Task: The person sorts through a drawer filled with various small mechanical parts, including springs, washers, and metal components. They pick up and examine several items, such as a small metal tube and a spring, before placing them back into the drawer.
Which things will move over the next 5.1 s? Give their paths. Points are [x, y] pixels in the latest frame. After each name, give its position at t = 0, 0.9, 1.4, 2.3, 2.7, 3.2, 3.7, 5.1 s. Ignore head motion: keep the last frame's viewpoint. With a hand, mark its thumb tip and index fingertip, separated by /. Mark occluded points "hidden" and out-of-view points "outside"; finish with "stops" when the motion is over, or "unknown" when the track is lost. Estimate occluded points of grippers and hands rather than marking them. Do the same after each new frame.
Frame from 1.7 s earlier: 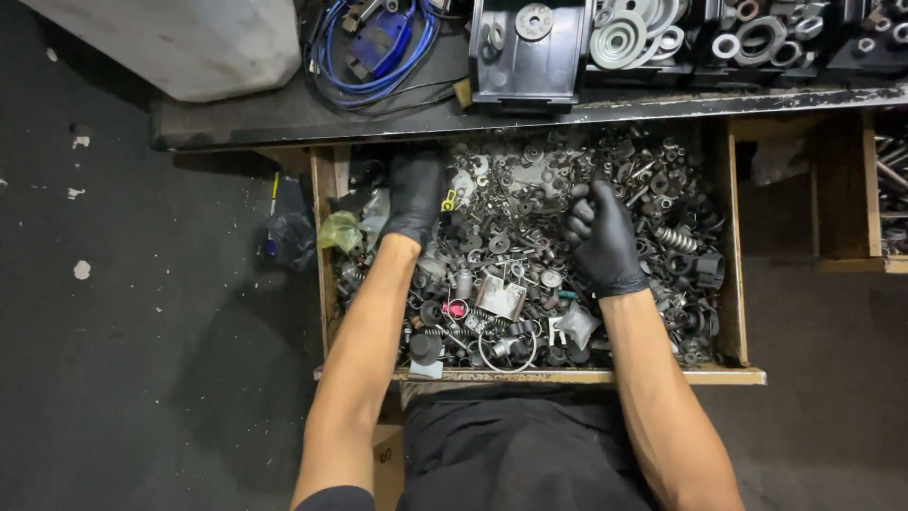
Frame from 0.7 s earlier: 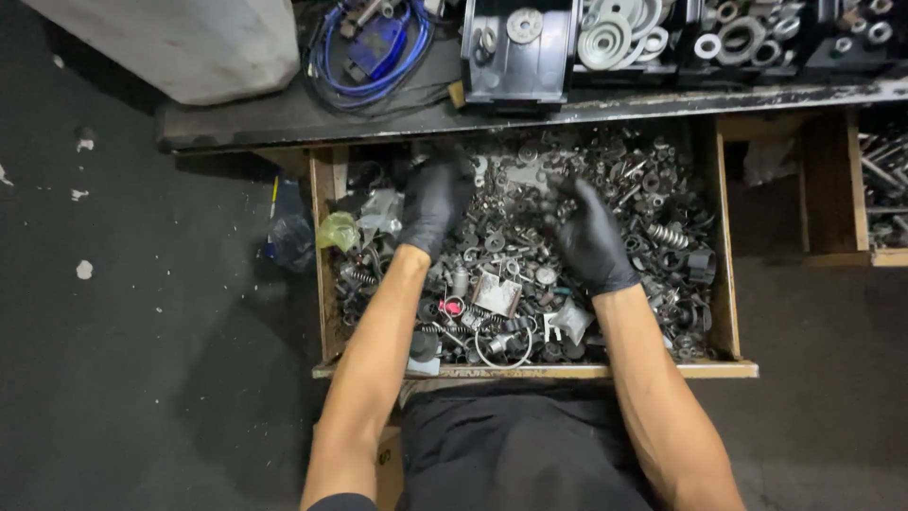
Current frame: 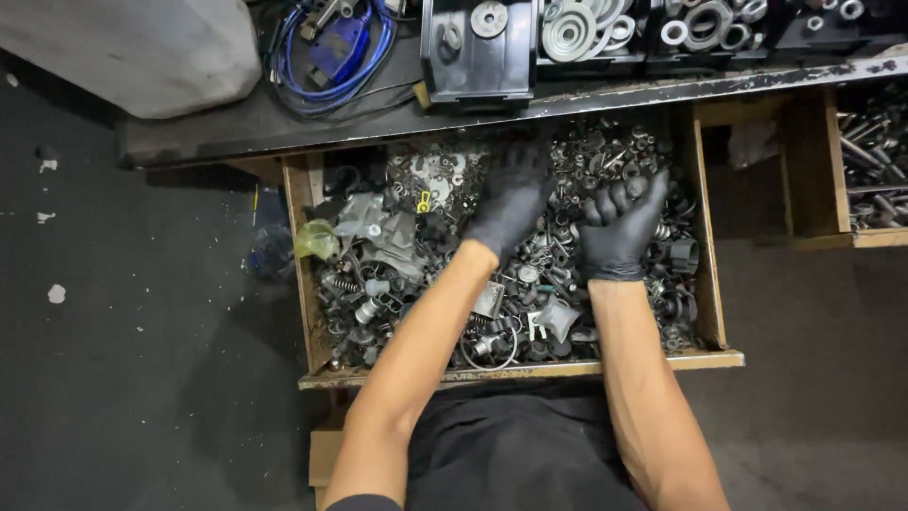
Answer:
small silver bolt: hidden hidden hidden hidden hidden hidden [550, 183] [743, 238]
left hand: [558, 182]/[552, 154] [514, 174]/[513, 145] [542, 176]/[531, 172] [550, 136]/[544, 137] [566, 136]/[562, 142] [541, 172]/[540, 163] [558, 194]/[559, 184] [738, 247]/[738, 230]
right hand: [670, 167]/[637, 198] [671, 167]/[638, 193] [673, 168]/[638, 193] [671, 186]/[631, 215] [630, 175]/[598, 196] [602, 146]/[598, 151] [602, 139]/[601, 143] [828, 222]/[803, 186]

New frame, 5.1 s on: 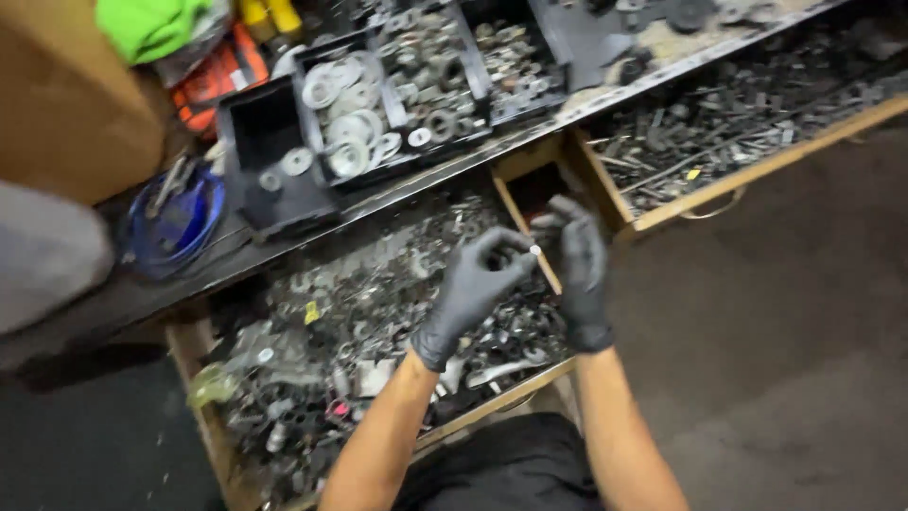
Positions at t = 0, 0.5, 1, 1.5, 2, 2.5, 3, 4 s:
left hand: [533, 258]/[530, 245] [673, 193]/[670, 169] [513, 314]/[509, 291] [436, 238]/[430, 233] [410, 248]/[412, 252] [400, 251]/[390, 254] [404, 286]/[400, 287] [335, 297]/[332, 303]
right hand: [579, 219]/[560, 199] [668, 253]/[657, 237] [624, 255]/[615, 240] [483, 264]/[474, 245] [472, 260]/[462, 244] [447, 229]/[445, 229] [457, 233]/[455, 230] [479, 244]/[464, 270]

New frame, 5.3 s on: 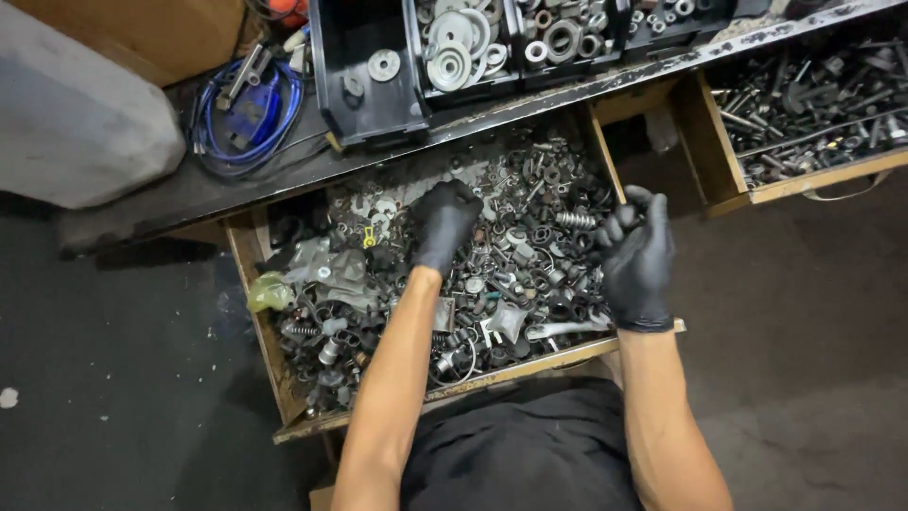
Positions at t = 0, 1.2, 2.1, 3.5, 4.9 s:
left hand: [486, 204]/[478, 205] [496, 206]/[485, 198] [476, 229]/[466, 220] [514, 195]/[510, 196] [534, 178]/[529, 179]
right hand: [662, 193]/[628, 193] [622, 211]/[600, 226] [583, 224]/[570, 206] [597, 230]/[563, 224] [590, 231]/[567, 242]

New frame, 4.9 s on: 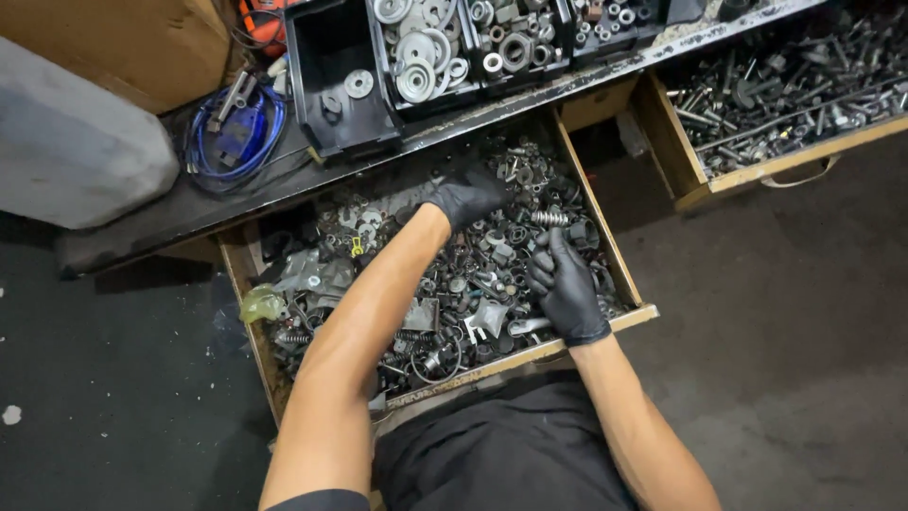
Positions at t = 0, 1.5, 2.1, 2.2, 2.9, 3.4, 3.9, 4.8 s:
handful of small bolts: hidden [615, 213] [567, 232] [562, 232] [514, 261] hidden hidden hidden
thin metal screw: hidden hidden hidden hidden [501, 234] [468, 244] [454, 223] [482, 200]
left hand: [507, 184]/[503, 186] [553, 217]/[558, 198] [568, 243]/[568, 220] [557, 242]/[555, 227] [494, 237]/[498, 234] [460, 249]/[467, 241] [435, 261]/[435, 254] [442, 234]/[443, 218]
right hand: [561, 229]/[540, 240] [680, 189]/[614, 174] [595, 213]/[558, 185] [566, 230]/[552, 189] [515, 228]/[508, 213] [480, 235]/[468, 245] [459, 223]/[453, 214] [489, 202]/[482, 197]

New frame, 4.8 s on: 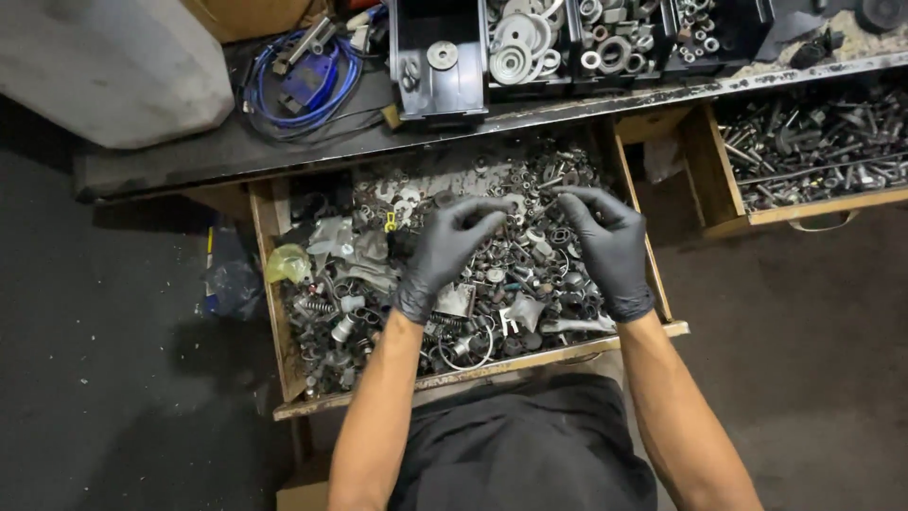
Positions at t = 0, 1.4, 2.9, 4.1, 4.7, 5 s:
left hand: [504, 220]/[507, 204] [493, 212]/[496, 203] [528, 233]/[536, 226] [567, 208]/[557, 203] [554, 213]/[552, 188] [478, 241]/[472, 227]
right hand: [563, 194]/[556, 189] [508, 233]/[514, 230] [815, 130]/[794, 141] [576, 216]/[583, 175] [645, 196]/[641, 180] [654, 192]/[649, 175]

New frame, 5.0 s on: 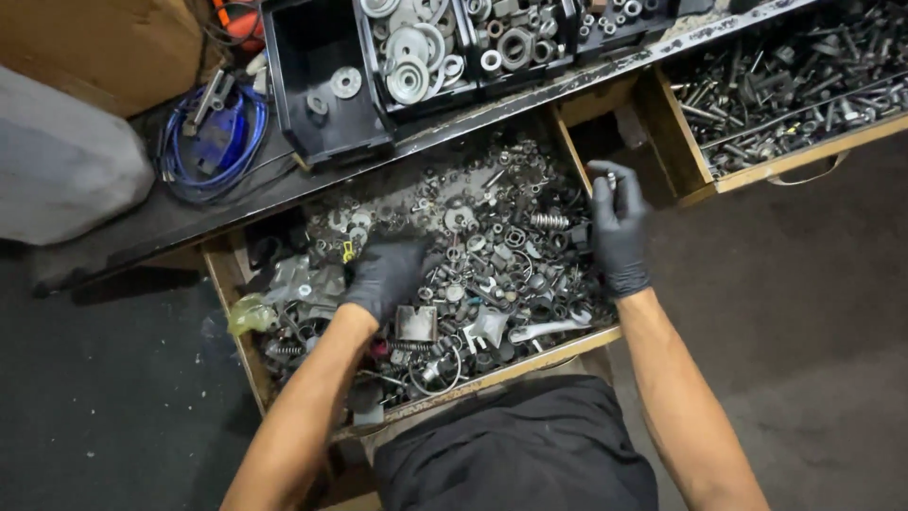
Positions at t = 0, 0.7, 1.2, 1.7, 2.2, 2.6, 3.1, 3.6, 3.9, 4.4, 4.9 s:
small metal nut: [610, 179] [645, 164] [611, 196] [580, 223] [554, 248] [555, 236] [556, 221] hidden hidden hidden [543, 223]
left hand: [441, 257]/[434, 242] [492, 158]/[492, 166] [571, 212]/[566, 203] [519, 165]/[514, 155] [515, 157]/[514, 153] [530, 170]/[530, 163] [520, 159]/[518, 157] [504, 190]/[510, 183] [510, 210]/[517, 199] [510, 193]/[507, 212] [525, 201]/[525, 184]
right hand: [601, 184]/[593, 166] [648, 167]/[642, 142] [615, 179]/[596, 168] [602, 189]/[581, 181] [566, 214]/[540, 206] [571, 191]/[549, 201] [573, 196]/[541, 206] [584, 198]/[551, 198] [644, 213]/[602, 245] [632, 206]/[602, 237] [576, 188]/[530, 182]

